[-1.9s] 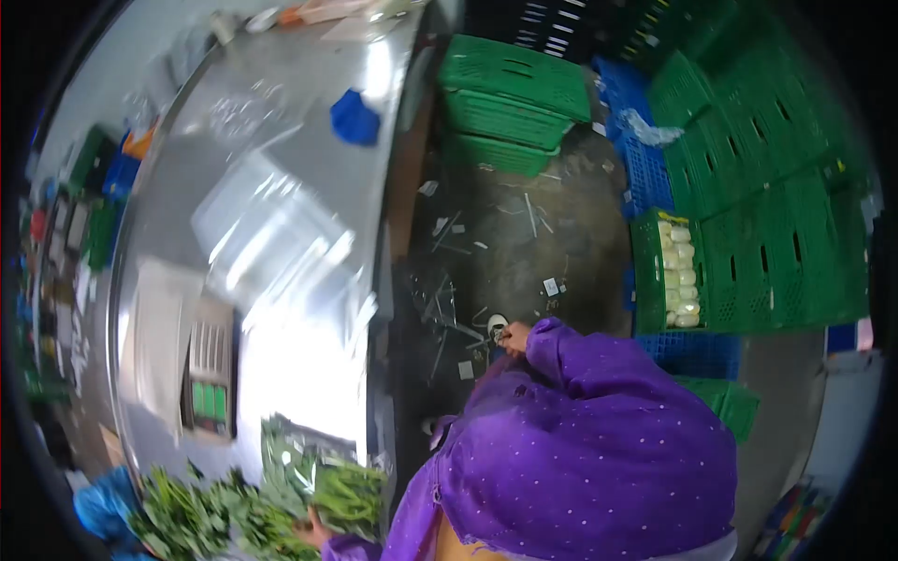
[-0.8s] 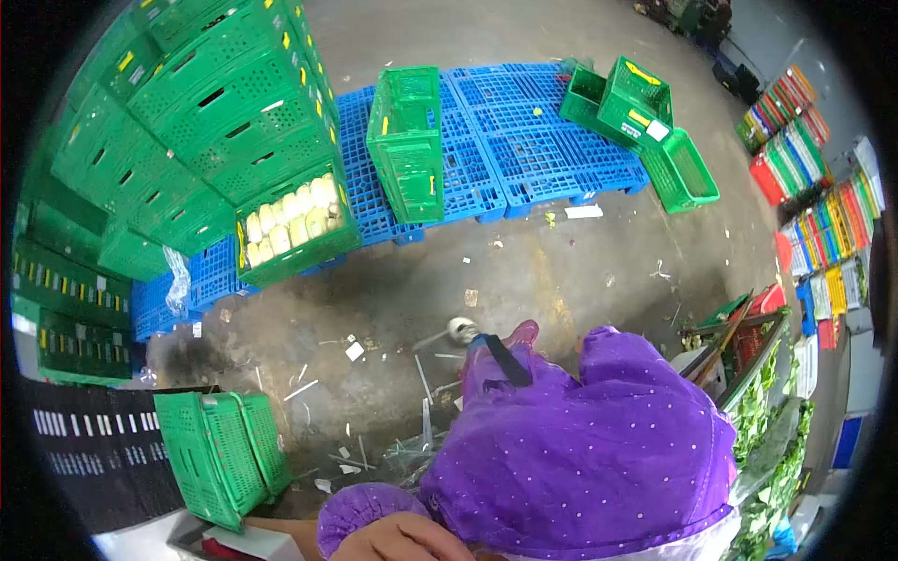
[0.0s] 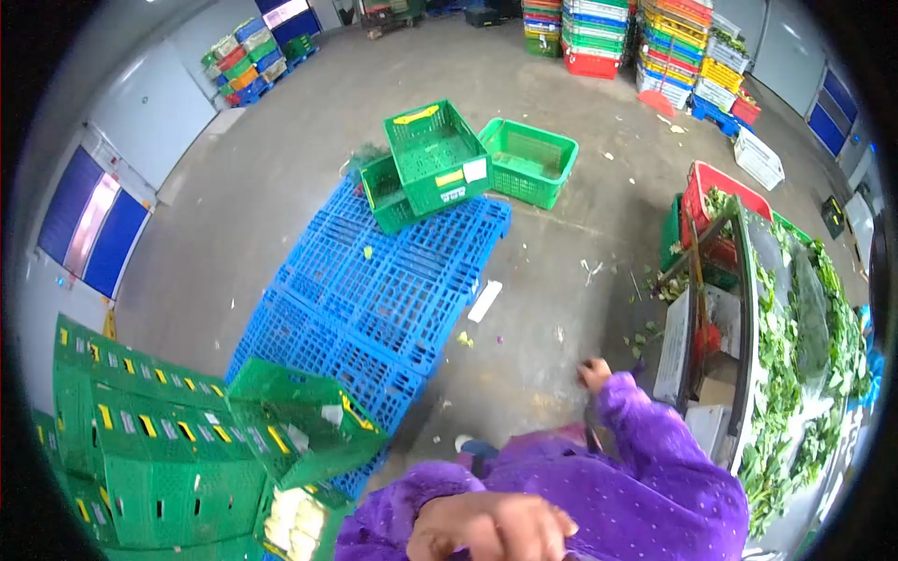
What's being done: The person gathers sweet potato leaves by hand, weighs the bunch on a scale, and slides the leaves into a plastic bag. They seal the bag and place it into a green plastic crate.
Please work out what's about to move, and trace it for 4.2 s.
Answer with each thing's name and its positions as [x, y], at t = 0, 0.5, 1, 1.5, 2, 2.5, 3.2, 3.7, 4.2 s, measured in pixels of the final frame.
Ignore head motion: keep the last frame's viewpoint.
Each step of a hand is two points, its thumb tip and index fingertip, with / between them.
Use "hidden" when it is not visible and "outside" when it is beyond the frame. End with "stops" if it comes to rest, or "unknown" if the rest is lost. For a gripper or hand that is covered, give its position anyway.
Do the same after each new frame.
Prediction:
light green plastic basket with wire handles: [528, 161] [528, 161] [528, 161] [521, 160] [539, 157] [557, 202] [477, 362] [430, 470] [422, 500]
left hand: outside [417, 195]/[426, 183] [487, 248]/[483, 260] [499, 207]/[496, 219] [495, 211]/[491, 221] [554, 365]/[554, 367] outside outside outside
right hand: [578, 368]/[579, 373] [552, 282]/[555, 286] [556, 194]/[560, 193] [531, 190]/[532, 186] [564, 129]/[565, 129] [539, 212]/[530, 212] [466, 450]/[458, 443] [410, 535]/[404, 523] outside/[415, 558]

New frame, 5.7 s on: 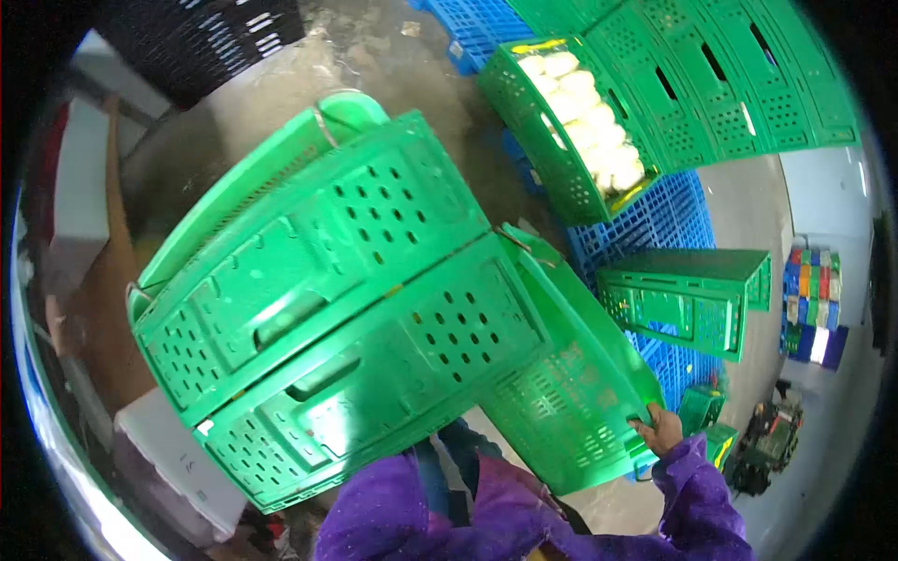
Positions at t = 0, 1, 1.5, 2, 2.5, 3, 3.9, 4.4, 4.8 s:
light green plastic basket with wire handles: [575, 372] [608, 448] [781, 539] hidden [165, 534] outside outside stops
stack of green baskets topped with a flat folded crate: [337, 309] outside stops
left hand: [392, 359]/[397, 351] [430, 396]/[453, 395] [650, 523]/[685, 493] outside outside outside outside outside outside
right hand: [632, 426]/[647, 421] [663, 472]/[673, 456] unknown

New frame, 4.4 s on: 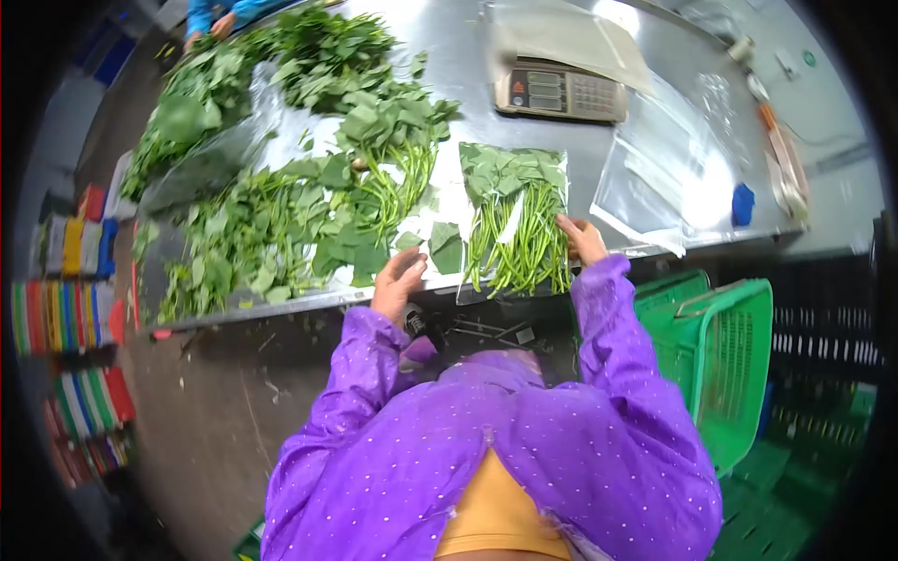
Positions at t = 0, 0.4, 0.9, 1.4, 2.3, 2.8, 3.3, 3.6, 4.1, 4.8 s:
clear bag filled with sweet potato leaves: [514, 220] [510, 220] [747, 353] hidden hidden hidden hidden hidden hidden hidden
large bunch of sweet potato leaves: [334, 59] [334, 59] [334, 59] [334, 59] [334, 59] [324, 37] [323, 37] [308, 23] outside [346, 47]
left hand: [420, 264]/[417, 250] [491, 247]/[475, 222] [552, 241]/[547, 228] [468, 232]/[461, 224] [300, 135]/[311, 129] [322, 134]/[332, 132] [319, 139]/[328, 136] [315, 122]/[326, 121] [333, 31]/[349, 34] [329, 71]/[330, 71]
right hand: [559, 221]/[564, 228] [537, 225]/[551, 212] [748, 385]/[754, 381] [754, 337]/[755, 334] [370, 14]/outside [368, 35]/[353, 29] [360, 36]/[353, 33] [348, 23]/[349, 16] outside [339, 74]/[338, 71]

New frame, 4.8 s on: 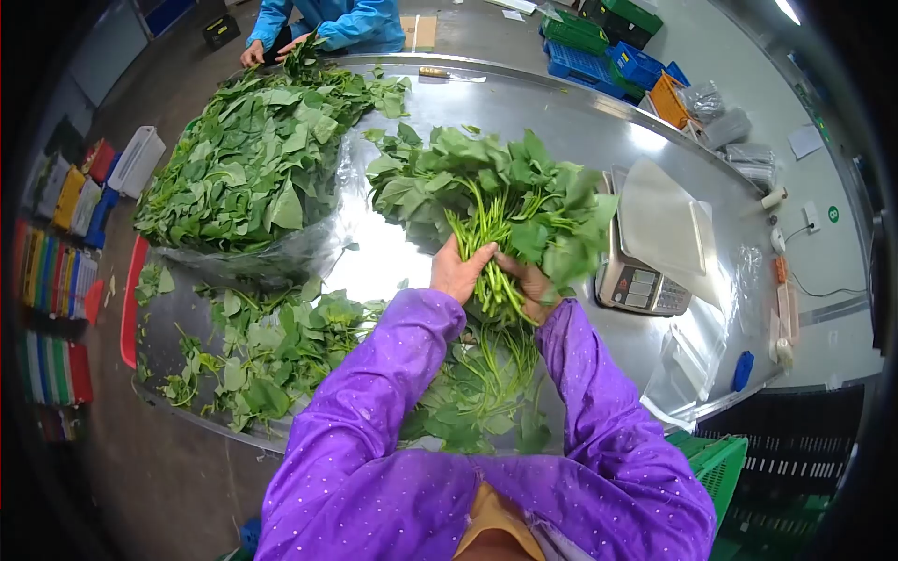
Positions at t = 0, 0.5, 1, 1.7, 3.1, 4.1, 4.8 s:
large bunch of sweet potato leaves: [512, 217] [532, 236] [583, 238] [578, 276] [671, 207] [664, 212] [664, 212]
small bunch of sweet potato leaves: hidden [448, 209] [372, 233] [346, 268] [346, 268] [346, 268] [340, 271]
left hand: [489, 246]/[479, 234] [425, 229]/[433, 235] [392, 259]/[389, 263] [452, 322]/[446, 303] [503, 312]/[500, 303] [339, 309]/[331, 305] [321, 307]/[330, 308]
right hand: [500, 257]/[491, 242] [515, 265]/[497, 261] [576, 299]/[550, 279] [572, 344]/[542, 324] [665, 250]/[683, 244] [412, 295]/[425, 290] [423, 272]/[448, 269]

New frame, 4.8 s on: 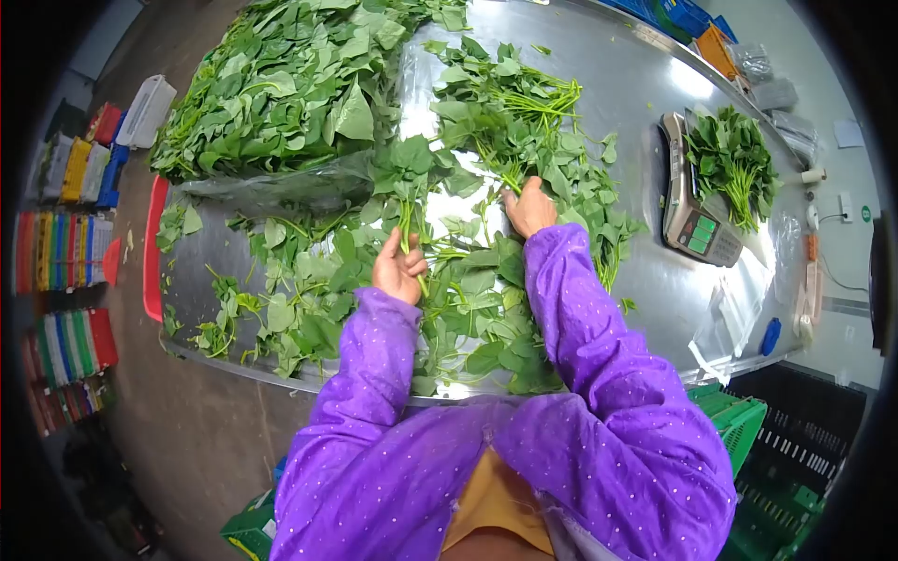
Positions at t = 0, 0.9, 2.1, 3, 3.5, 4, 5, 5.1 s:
small bunch of sweet potato leaves: [410, 189] [425, 167] [602, 169] [809, 164] [756, 190] stops
handful of sweet potato stems with leaves: [502, 151] [582, 126] [613, 174] [809, 166] [755, 185] [755, 185] hidden hidden
sweet potato leaf sprig: hidden hidden hidden hidden hidden hidden [804, 164] [823, 186]
left hand: [392, 230]/[401, 231] [458, 200]/[467, 198] [615, 226]/[609, 227] [419, 264]/[414, 267] [350, 299]/[336, 303] [405, 256]/[397, 257] [506, 297]/[496, 289] [515, 298]/[505, 290]
right hand: [504, 193]/[530, 191] [590, 185]/[569, 188] [629, 264]/[637, 244] [786, 225]/[794, 214] [773, 217]/[777, 215] [785, 280]/[784, 276] [800, 191]/[797, 193] [812, 205]/[808, 203]

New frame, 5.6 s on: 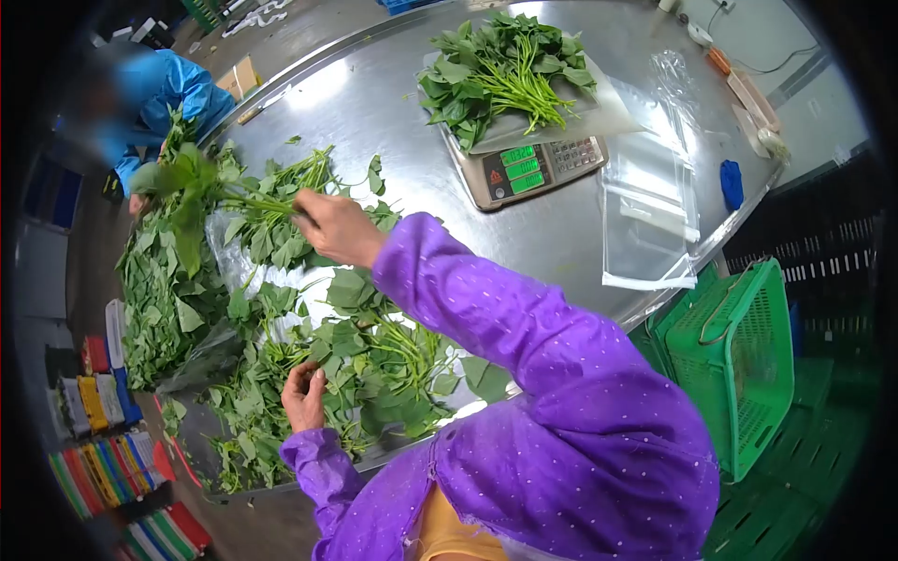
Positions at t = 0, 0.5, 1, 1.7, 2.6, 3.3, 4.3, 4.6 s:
large bunch of sweet potato leaves: [505, 77] [505, 77] [522, 68] [581, 202] [595, 297] [575, 333] [718, 334] [741, 310]
sweet potato leaf sprig: [210, 194] [293, 255] [293, 255] [293, 255] hidden hidden hidden hidden
frosted plastic wrapping sheet: [536, 105] [536, 105] [559, 94] [572, 266] [557, 298] [549, 333] [713, 321] [740, 303]
left hand: [319, 372]/[315, 366] [351, 286]/[356, 274] [455, 129]/[460, 138] [462, 224]/[468, 216] [503, 347]/[518, 327] [529, 410]/[531, 393] [648, 262]/[653, 249] [636, 260]/[633, 259]
right hand: [296, 220]/[301, 208] [605, 140]/[608, 137] [616, 86]/[612, 93] [602, 317]/[596, 320] [565, 323]/[558, 297] [552, 325]/[535, 287] [714, 325]/[706, 310] [743, 311]/[723, 302]

